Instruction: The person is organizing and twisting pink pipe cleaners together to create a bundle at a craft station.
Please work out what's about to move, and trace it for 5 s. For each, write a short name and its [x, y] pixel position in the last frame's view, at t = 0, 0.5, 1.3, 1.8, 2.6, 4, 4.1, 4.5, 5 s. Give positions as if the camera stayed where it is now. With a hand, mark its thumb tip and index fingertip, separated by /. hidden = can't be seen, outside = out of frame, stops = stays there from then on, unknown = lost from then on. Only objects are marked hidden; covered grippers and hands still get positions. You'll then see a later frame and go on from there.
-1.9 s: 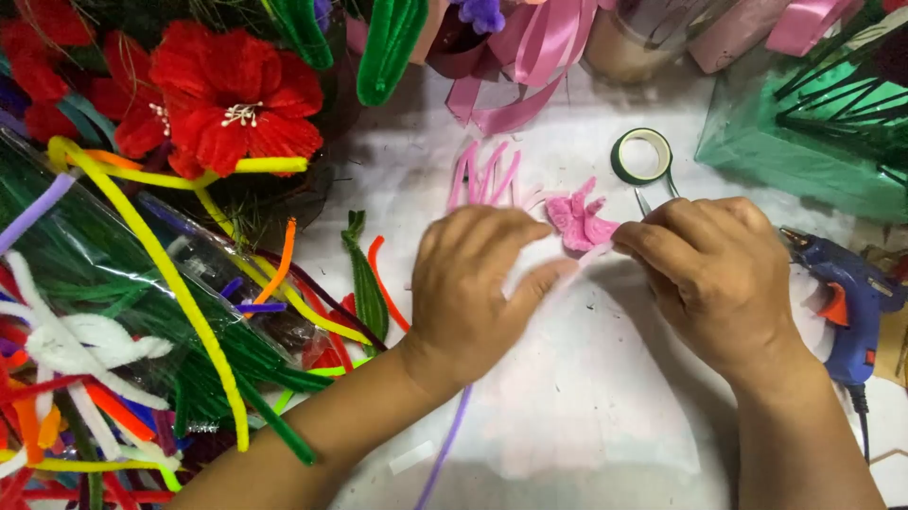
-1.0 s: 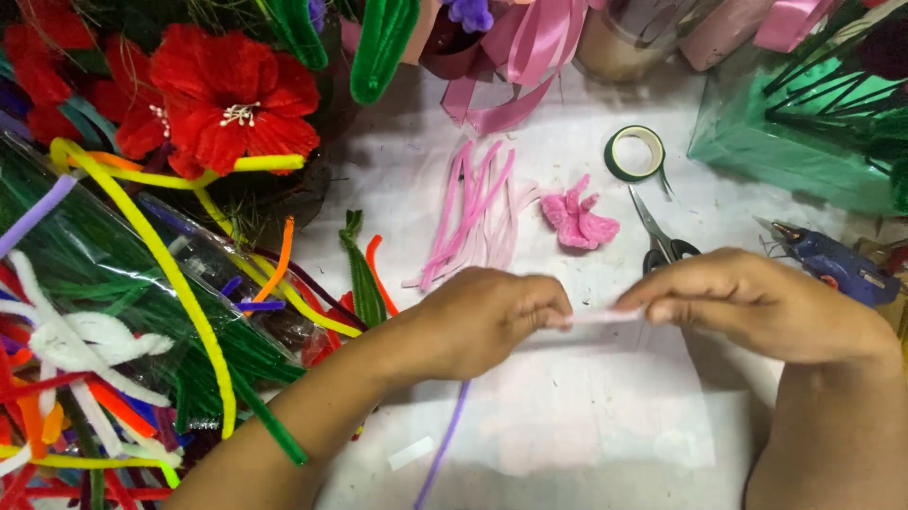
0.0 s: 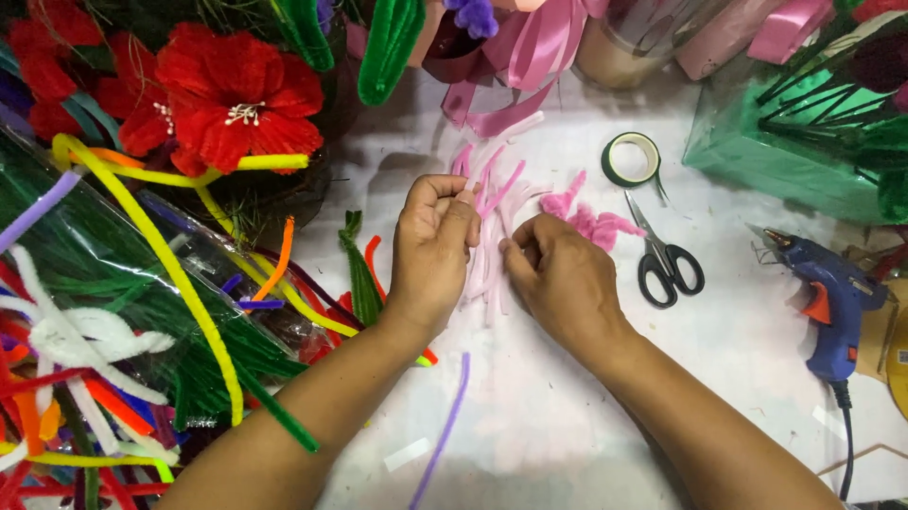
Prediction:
pale pink pipe cleaner: [480, 173] [471, 164] [522, 200] [502, 189] [555, 227] [559, 233] [557, 234] [557, 238] [548, 238]
pale pink pipe cleaner: [506, 234] [585, 267] [503, 237] [509, 232] [538, 229] [544, 236] [544, 237] [542, 237] [533, 240]
left hand: [465, 198]/[470, 187] [464, 194]/[466, 183] [501, 208]/[516, 233] [482, 192]/[504, 211] [522, 240]/[538, 232] [528, 245]/[538, 239] [530, 248]/[540, 238] [529, 252]/[544, 250] [526, 231]/[532, 237]
right hand: [507, 248]/[519, 247] [579, 223]/[587, 196] [523, 264]/[517, 268] [533, 252]/[528, 246] [550, 251]/[542, 251] [545, 242]/[552, 245] [547, 246]/[555, 248] [536, 245]/[549, 244] [528, 250]/[534, 239]

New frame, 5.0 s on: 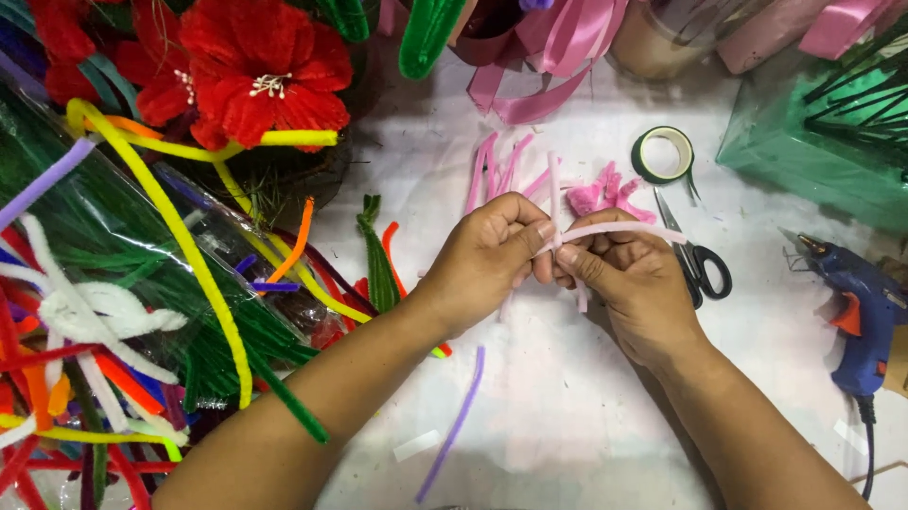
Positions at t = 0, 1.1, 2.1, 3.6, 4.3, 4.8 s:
pale pink pipe cleaner: [573, 234] [588, 245] [585, 237] [582, 244] [579, 248] [584, 253]
left hand: [551, 226]/[556, 233] [539, 223]/[557, 214] [550, 247]/[561, 230] [559, 243]/[559, 257] [545, 232]/[538, 265] [561, 240]/[558, 260]
right hand: [552, 245]/[559, 234] [557, 248]/[568, 238] [562, 238]/[564, 234] [554, 245]/[566, 234] [556, 248]/[569, 239] [560, 252]/[576, 245]

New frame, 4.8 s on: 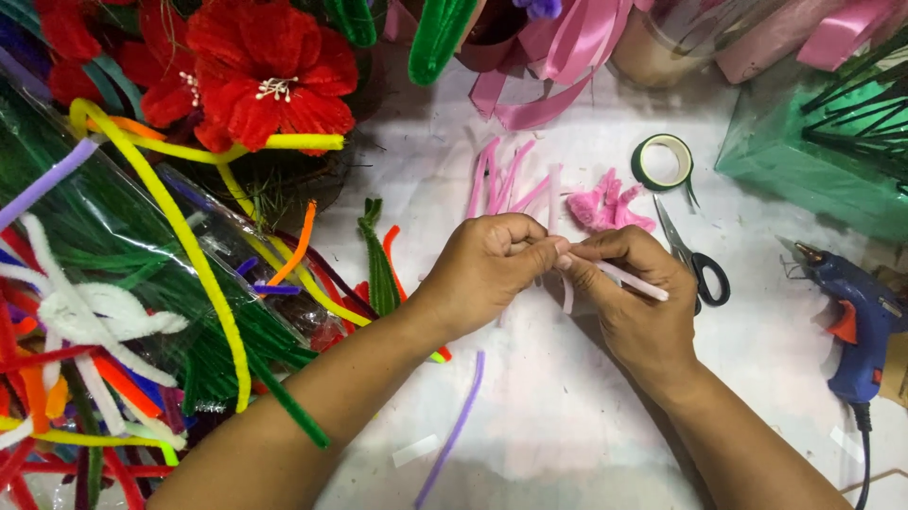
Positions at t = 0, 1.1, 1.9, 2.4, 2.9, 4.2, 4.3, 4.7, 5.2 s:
pale pink pipe cleaner: [585, 259] [581, 250] [596, 284] [596, 283] [585, 254] [588, 260] [586, 254] [585, 251] [583, 246]
pale pink pipe cleaner: [559, 244] [557, 240] [581, 270] [581, 268] [565, 241] [565, 280] [562, 277] [562, 277] [567, 265]
left hand: [563, 247]/[559, 266] [559, 241]/[553, 267] [584, 283]/[555, 302] [582, 282]/[541, 300] [568, 247]/[557, 277] [574, 253]/[567, 270] [571, 246]/[564, 263] [566, 246]/[561, 270] [563, 245]/[558, 260]
right hand: [560, 258]/[576, 251] [571, 250]/[575, 237] [584, 254]/[594, 251] [582, 252]/[593, 252] [565, 270]/[584, 238] [574, 289]/[577, 242] [571, 280]/[575, 245] [573, 250]/[572, 250] [581, 245]/[577, 241]

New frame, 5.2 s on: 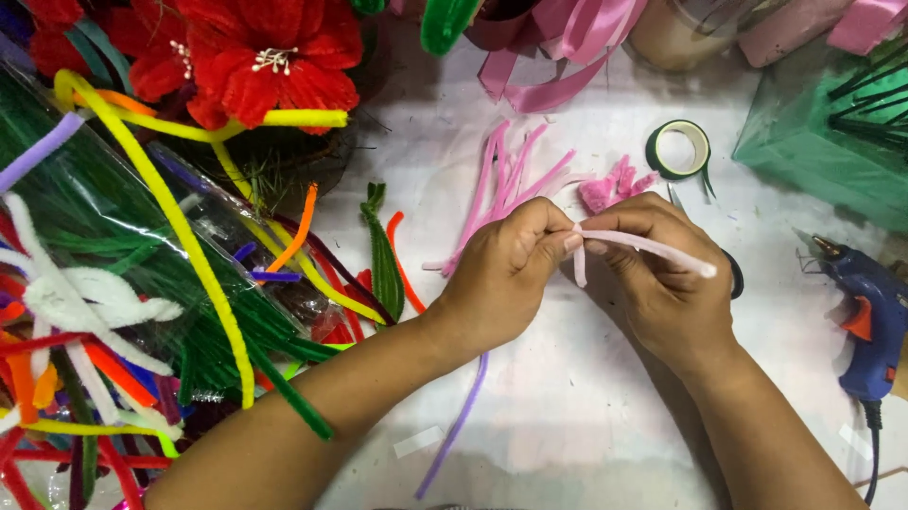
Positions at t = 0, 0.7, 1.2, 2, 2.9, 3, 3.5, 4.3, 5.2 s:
pale pink pipe cleaner: [596, 235] [604, 245] [616, 256] [618, 258] [610, 246] [601, 237] [606, 237] [576, 214] [585, 233]
pale pink pipe cleaner: [579, 255] [595, 273] [591, 250] [600, 255] [587, 271] [581, 267] [582, 253] [564, 253] [558, 274]
left hand: [575, 235]/[569, 250] [584, 246]/[572, 259] [582, 253]/[585, 267] [596, 273]/[590, 280] [586, 254]/[579, 269] [577, 246]/[573, 261] [573, 246]/[570, 257] [567, 220]/[565, 235] [583, 246]/[594, 252]
right hand: [594, 235]/[590, 230] [607, 253]/[602, 224] [597, 253]/[600, 252] [649, 257]/[742, 147] [599, 257]/[589, 246] [595, 252]/[585, 242] [576, 257]/[595, 248] [567, 254]/[555, 275] [563, 256]/[557, 291]

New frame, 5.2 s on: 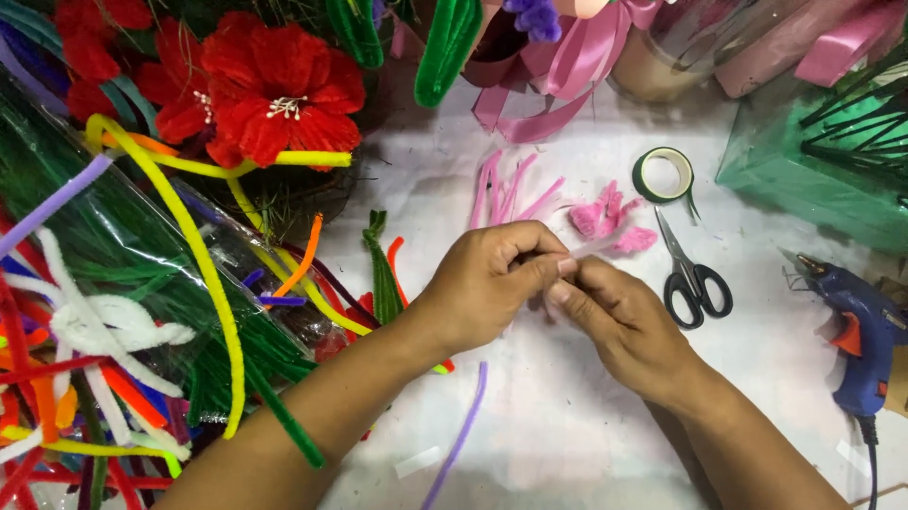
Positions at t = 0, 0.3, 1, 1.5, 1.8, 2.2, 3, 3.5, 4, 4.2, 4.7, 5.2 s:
pale pink pipe cleaner: [575, 255] [569, 248] [548, 214] [573, 245] [530, 197] [582, 258] [586, 262] [581, 264] [587, 265] [565, 258] [554, 254] [571, 261]
pale pink pipe cleaner: [550, 295] [550, 285] [559, 263] [563, 271] [528, 230] [539, 245] [560, 270] [562, 268] [535, 270] [522, 262] hidden hidden
left hand: [572, 268]/[583, 273] [557, 252]/[563, 267] [555, 230]/[554, 246] [562, 256]/[565, 260] [520, 214]/[529, 207] [557, 272]/[562, 266] [562, 268]/[564, 275] [557, 253]/[556, 267] [585, 263]/[572, 277] [556, 246]/[549, 261] [546, 236]/[537, 260] [564, 251]/[552, 268]
right hand: [554, 278]/[550, 311] [550, 281]/[545, 312] [570, 275]/[541, 282] [553, 280]/[537, 298] [578, 252]/[575, 233] [575, 276]/[587, 209] [582, 252]/[582, 263] [584, 263]/[570, 248] [581, 259]/[583, 249] [577, 262]/[590, 276] [569, 270]/[579, 282] [599, 290]/[580, 256]

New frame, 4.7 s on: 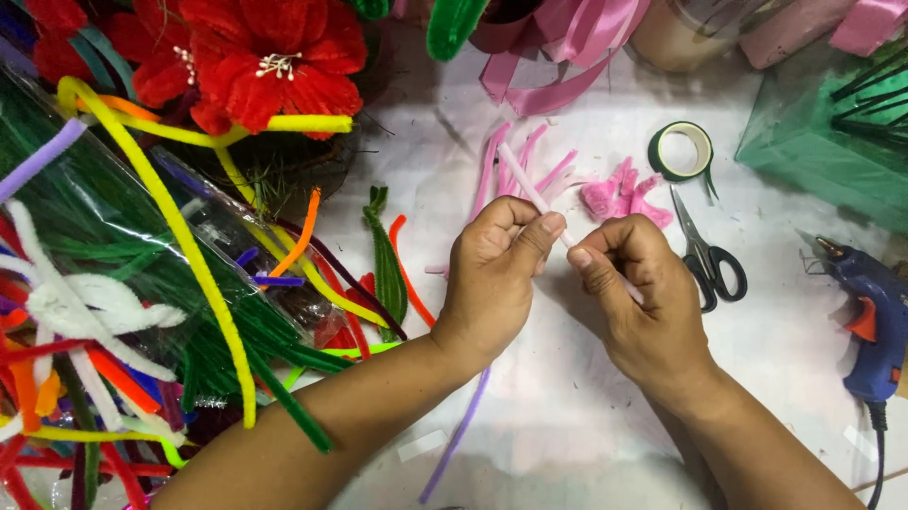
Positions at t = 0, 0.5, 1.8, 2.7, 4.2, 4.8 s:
pale pink pipe cleaner: [565, 235] [583, 243] [618, 243] [512, 157] [520, 166] [582, 222]
pale pink pipe cleaner: hidden hidden [587, 260] [488, 216] [502, 218] hidden
pale pink pipe cleaner: hidden hidden hidden [532, 245] [568, 265] [634, 234]
left hand: [556, 216]/[546, 241] [576, 232]/[563, 250] [602, 274]/[594, 246] [491, 161]/[490, 163] [504, 168]/[503, 169] [576, 224]/[569, 223]
right hand: [580, 252]/[590, 265] [611, 273]/[591, 237] [617, 246]/[626, 257] [546, 264]/[537, 232] [573, 260]/[561, 246] [642, 231]/[660, 217]

